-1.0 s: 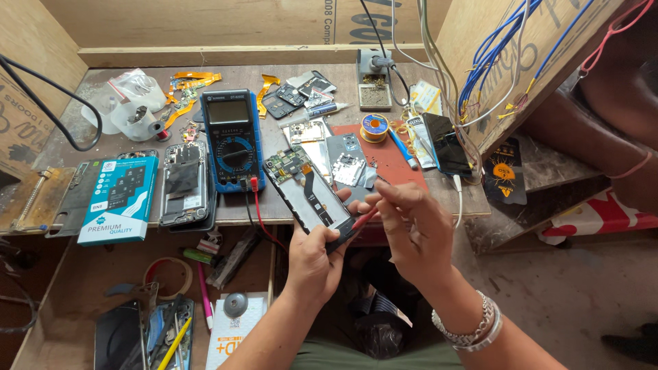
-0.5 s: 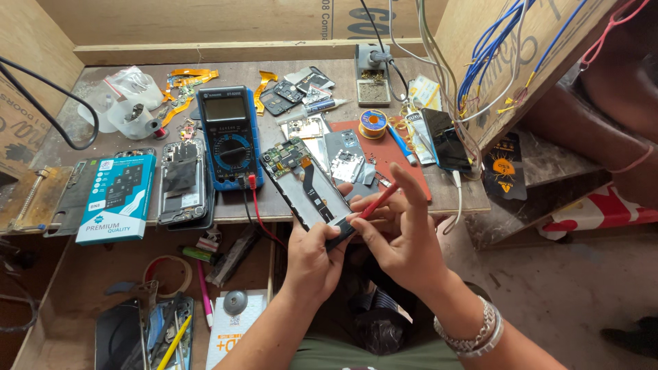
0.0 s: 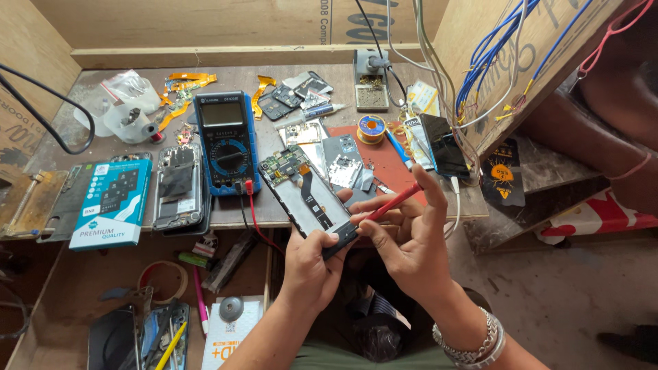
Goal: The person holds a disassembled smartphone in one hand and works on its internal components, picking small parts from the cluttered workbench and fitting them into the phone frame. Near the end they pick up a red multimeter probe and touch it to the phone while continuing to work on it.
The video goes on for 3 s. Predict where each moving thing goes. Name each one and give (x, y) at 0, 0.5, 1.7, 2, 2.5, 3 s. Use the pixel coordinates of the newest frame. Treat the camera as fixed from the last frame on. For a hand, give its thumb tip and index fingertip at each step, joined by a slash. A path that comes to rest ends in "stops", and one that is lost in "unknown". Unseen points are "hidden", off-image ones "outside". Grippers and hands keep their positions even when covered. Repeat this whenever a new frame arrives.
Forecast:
red precision screwdriver: (389, 206) (388, 222) (363, 237) (365, 235) (364, 234) (396, 225)
right hand: (368, 226)/(417, 167) (367, 241)/(420, 182) (373, 233)/(381, 207) (380, 229)/(386, 204) (378, 227)/(385, 206) (417, 209)/(426, 177)

